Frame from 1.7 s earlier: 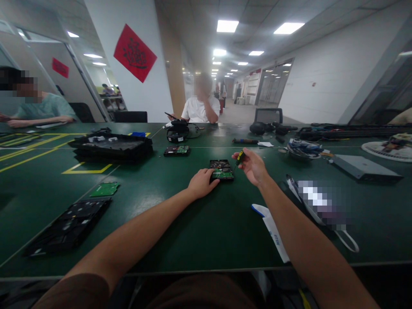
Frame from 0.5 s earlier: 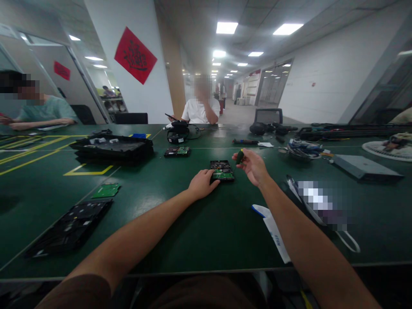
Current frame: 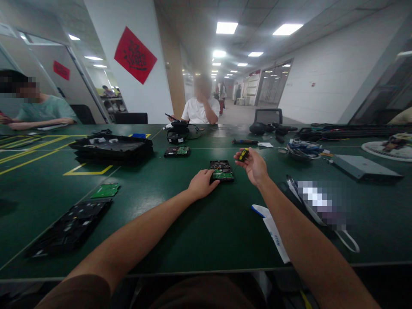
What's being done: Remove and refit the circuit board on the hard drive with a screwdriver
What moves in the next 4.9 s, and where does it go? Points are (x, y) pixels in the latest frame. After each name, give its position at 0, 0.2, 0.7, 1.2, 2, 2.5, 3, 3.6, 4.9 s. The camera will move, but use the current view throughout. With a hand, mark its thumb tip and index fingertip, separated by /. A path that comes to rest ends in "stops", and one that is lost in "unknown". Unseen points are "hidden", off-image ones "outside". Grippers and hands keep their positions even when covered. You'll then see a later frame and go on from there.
right hand: (249, 147)/(242, 150) (246, 149)/(243, 148) (244, 149)/(243, 148) (245, 148)/(242, 149) (246, 148)/(245, 151) (243, 150)/(243, 152) (241, 151)/(240, 151) (243, 150)/(240, 150) (244, 149)/(242, 148)

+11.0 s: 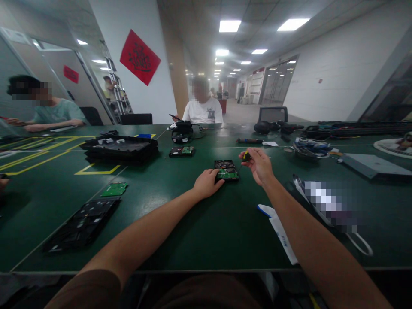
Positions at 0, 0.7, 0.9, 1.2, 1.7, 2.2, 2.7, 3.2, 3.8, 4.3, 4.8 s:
right hand: (250, 149)/(248, 150) (253, 147)/(247, 149) (248, 149)/(246, 151) (250, 148)/(245, 151) (249, 149)/(249, 150) (249, 150)/(250, 148) (245, 154)/(248, 147) stops

